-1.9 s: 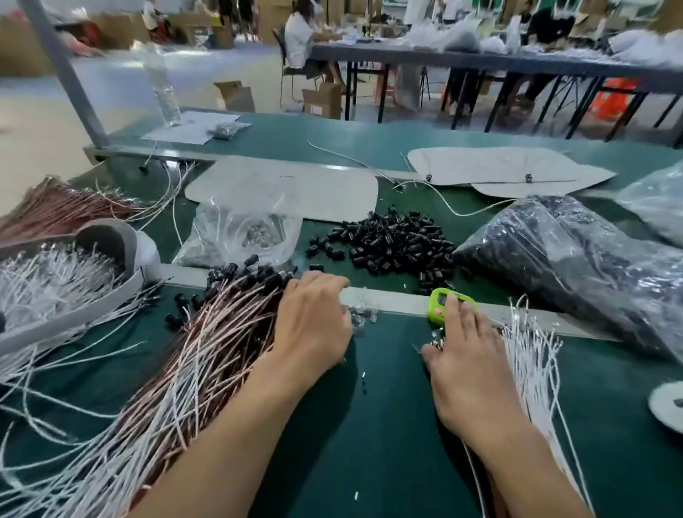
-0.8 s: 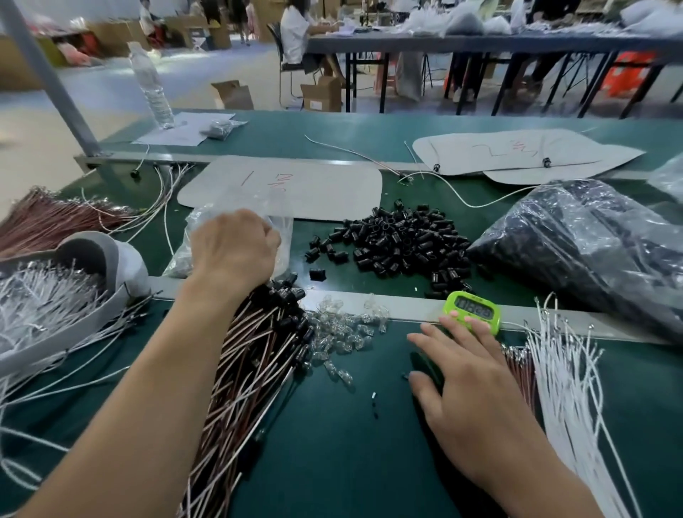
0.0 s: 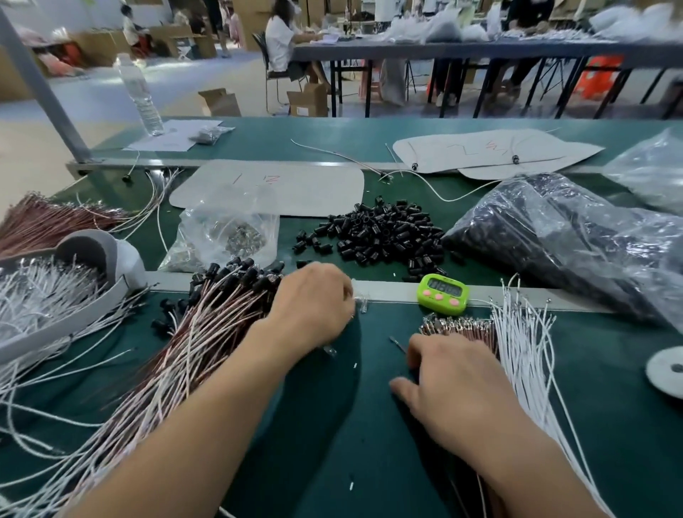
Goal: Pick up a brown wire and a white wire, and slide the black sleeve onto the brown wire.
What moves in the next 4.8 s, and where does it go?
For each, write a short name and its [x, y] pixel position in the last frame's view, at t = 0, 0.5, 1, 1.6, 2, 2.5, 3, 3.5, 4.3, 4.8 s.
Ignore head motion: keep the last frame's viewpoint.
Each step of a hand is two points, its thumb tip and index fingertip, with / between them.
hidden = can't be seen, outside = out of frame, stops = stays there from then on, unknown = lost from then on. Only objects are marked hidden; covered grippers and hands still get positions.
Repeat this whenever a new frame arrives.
brown wire: hidden [437, 352] [376, 282] [431, 291] [471, 293] [465, 302] [470, 301] [455, 305] stops
left hand: [349, 285]/[352, 290] [429, 362]/[444, 358] [381, 292]/[387, 285] [341, 251]/[355, 239] [432, 297]/[421, 315] [373, 333]/[386, 324] [373, 334]/[373, 307] [370, 328]/[372, 331] [365, 334]/[370, 350] [358, 317]/[363, 336]
right hand: [384, 363]/[408, 362] [435, 293]/[431, 303] [388, 331]/[380, 344] [391, 336]/[384, 331] [400, 314]/[384, 309] [401, 316]/[404, 321] [410, 307]/[408, 321] [402, 309]/[406, 329] [404, 309]/[402, 329] [408, 306]/[407, 326]

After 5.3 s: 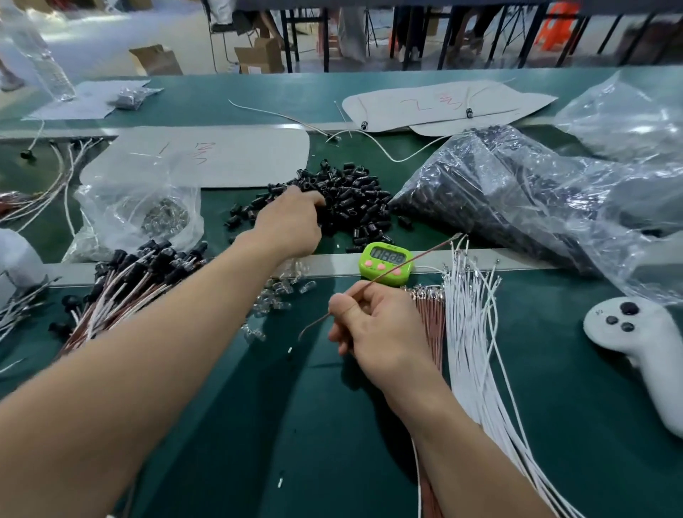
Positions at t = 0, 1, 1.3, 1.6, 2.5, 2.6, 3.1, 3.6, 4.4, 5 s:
brown wire: [376, 280] [396, 269] [380, 270] [376, 274] [378, 284] [380, 283] [385, 285] [396, 293] [396, 291] [381, 294]
black sleeve: hidden hidden [272, 338] [278, 341] [291, 337] [292, 336] [295, 338] [280, 349] [276, 349] [252, 348]
left hand: [312, 223]/[324, 201] [304, 299]/[306, 297] [298, 347]/[301, 334] [296, 345]/[301, 338] [307, 342]/[297, 332] [308, 341]/[298, 330] [310, 343]/[302, 332] [302, 343]/[299, 337] [297, 343]/[287, 320] [276, 331]/[288, 348]
right hand: [332, 297]/[337, 315] [344, 290]/[338, 300] [330, 299]/[326, 311] [305, 335]/[311, 323] [330, 316]/[332, 312] [328, 321]/[329, 315] [321, 326]/[326, 322] [317, 326]/[322, 329] [321, 321]/[327, 318] [305, 336]/[311, 335]

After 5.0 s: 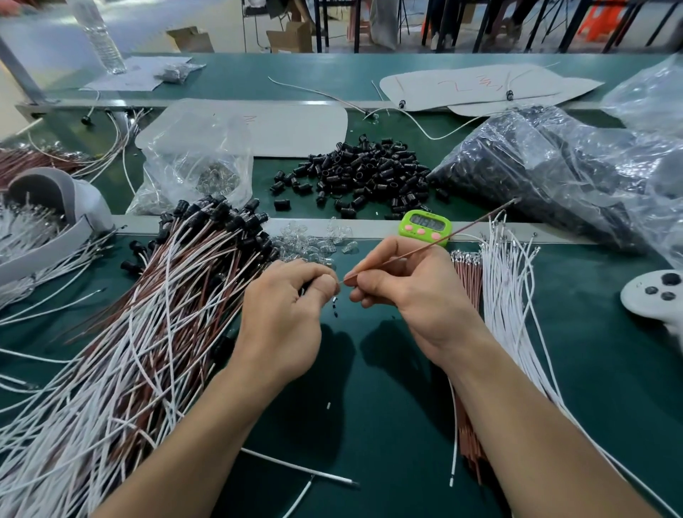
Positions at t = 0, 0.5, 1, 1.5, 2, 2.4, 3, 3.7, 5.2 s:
brown wire: [429, 245] [433, 244] [433, 245] [430, 245] [439, 243] [434, 245] [442, 245] [420, 249] [327, 371]
black sleeve: [306, 287] [306, 292] [306, 297] [304, 291] [319, 281] [330, 273] [341, 279] [335, 279] [354, 281]
left hand: [328, 273]/[338, 290] [318, 255]/[321, 299] [342, 280]/[334, 271] [325, 266]/[323, 299] [326, 277]/[334, 263] [343, 287]/[341, 264] [353, 293]/[348, 271] [343, 288]/[341, 271] [364, 304]/[368, 296]
right hand: [353, 282]/[362, 277] [357, 279]/[365, 273] [364, 277]/[371, 270] [358, 279]/[365, 274] [373, 265]/[379, 258] [364, 272]/[372, 266] [353, 277]/[359, 276] [362, 262]/[354, 266] [352, 277]/[346, 266]

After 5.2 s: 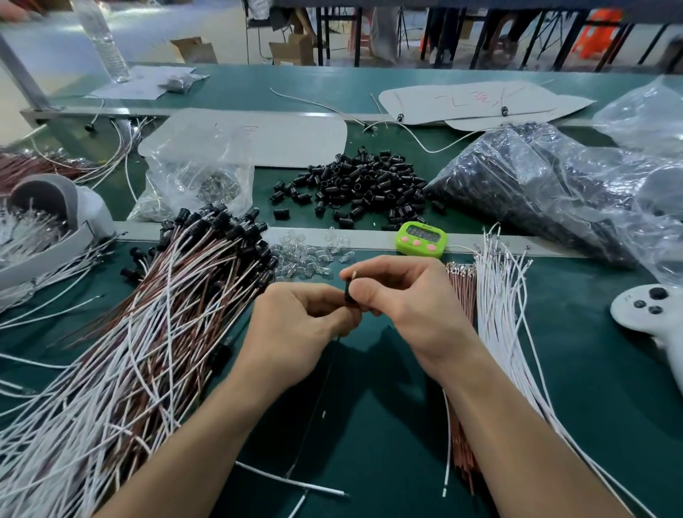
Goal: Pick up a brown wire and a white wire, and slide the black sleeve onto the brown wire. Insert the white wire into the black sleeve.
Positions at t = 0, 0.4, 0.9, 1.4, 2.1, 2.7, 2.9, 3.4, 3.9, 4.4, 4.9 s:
brown wire: [323, 379] [314, 379] [314, 374] [319, 356] [327, 342] [326, 359] [333, 383] [329, 389] [323, 384] [312, 363] [321, 373]
black sleeve: [351, 290] [348, 291] [347, 297] [352, 285] [345, 286] [340, 285] [349, 291] [347, 292] [343, 285] [308, 265] [324, 271]
white wire: hidden hidden hidden hidden hidden [548, 379] [545, 367] [455, 288] [386, 316] [391, 312] [363, 181]
left hand: [361, 314]/[365, 306] [359, 304]/[359, 304] [353, 305]/[362, 286] [353, 303]/[356, 278] [342, 298]/[347, 290] [338, 292]/[349, 288] [345, 293]/[361, 293] [346, 294]/[354, 300] [343, 292]/[359, 281] [311, 266]/[326, 273] [330, 277]/[334, 272]
right hand: [349, 287]/[344, 276] [341, 305]/[339, 285] [337, 313]/[332, 287] [348, 296]/[347, 277] [458, 265]/[480, 284] [520, 286]/[510, 304] [523, 248]/[510, 262] [438, 165]/[433, 166] [337, 251]/[326, 234] [433, 355]/[425, 363] [418, 257]/[402, 262]

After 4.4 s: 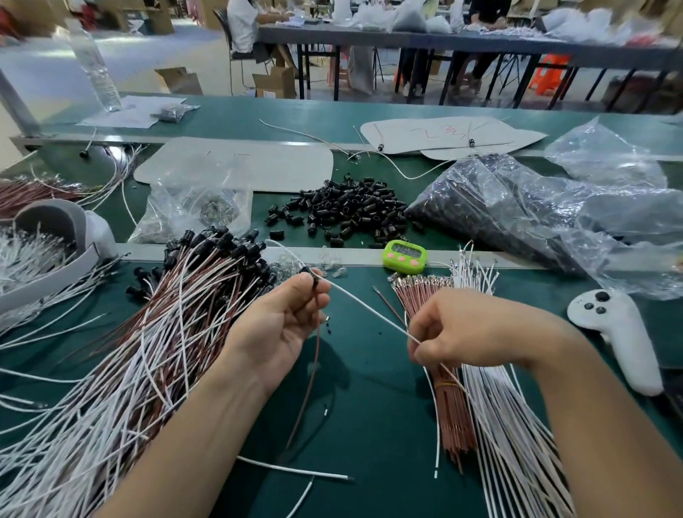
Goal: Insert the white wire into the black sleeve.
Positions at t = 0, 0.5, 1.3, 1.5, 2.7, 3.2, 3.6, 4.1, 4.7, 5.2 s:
brown wire: [315, 365] [321, 375] [311, 383] [302, 388] [303, 390] [300, 395] [298, 393] [304, 395] [299, 403] [289, 398]
black sleeve: [308, 278] [322, 284] [332, 294] [333, 296] [341, 305] [348, 309] [343, 306] stops
white wire: [382, 318] [355, 205] [407, 223] [393, 230] [420, 225] [438, 244] [439, 247] [442, 257] [442, 259] [436, 265]
left hand: [311, 279]/[325, 284] [328, 289]/[331, 284] [334, 307]/[338, 296] [336, 305]/[339, 293] [345, 313]/[354, 299] [351, 315]/[356, 297] [347, 313]/[353, 305] [344, 312]/[350, 303] [341, 316]/[348, 301] [336, 310]/[347, 298]
right hand: [420, 356]/[413, 363] [404, 270]/[390, 274] [392, 268]/[392, 253] [379, 273]/[378, 259] [362, 274]/[369, 301] [359, 275]/[375, 304] [351, 283]/[365, 305] [354, 291]/[357, 308] [351, 299]/[363, 316] [345, 298]/[355, 316]

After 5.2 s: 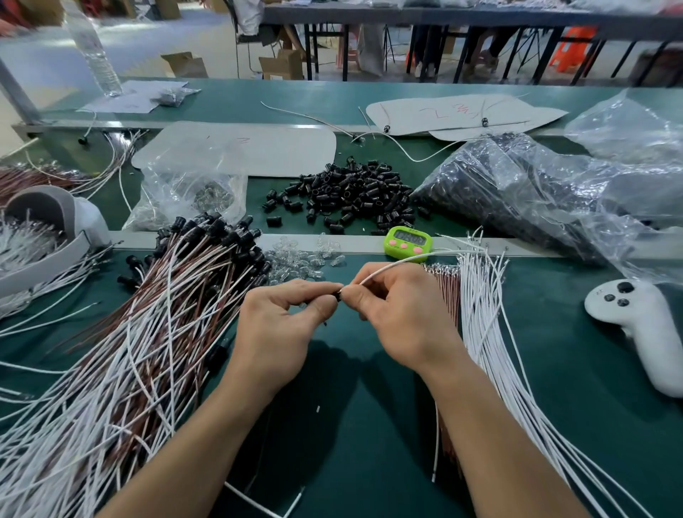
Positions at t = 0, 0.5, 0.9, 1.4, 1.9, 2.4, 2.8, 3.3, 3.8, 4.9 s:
brown wire: [280, 393] [290, 381] [302, 389] [301, 376] [281, 379] [280, 400] [274, 385] [271, 386] [282, 388] [267, 405]
black sleeve: [337, 295] [335, 292] [337, 305] [342, 301] [337, 307] [343, 307] [345, 299] [338, 293] [335, 283] [337, 301]
white wire: [440, 252] [432, 267] [433, 262] [437, 251] [431, 251] [436, 255] [432, 247] [433, 254] [433, 255] [439, 261]
left hand: [331, 301]/[342, 288] [330, 299]/[335, 290] [331, 305]/[339, 305] [332, 298]/[346, 302] [328, 293]/[346, 312] [339, 293]/[342, 307] [338, 304]/[339, 297] [336, 297]/[332, 288] [331, 284]/[333, 284] [331, 296]/[335, 292]
right hand: [340, 288]/[352, 308] [342, 277]/[344, 286] [346, 280]/[349, 301] [354, 273]/[353, 294] [354, 278]/[365, 307] [360, 279]/[367, 301] [360, 272]/[371, 295] [347, 277]/[356, 297] [347, 273]/[349, 288] [368, 262]/[375, 280]

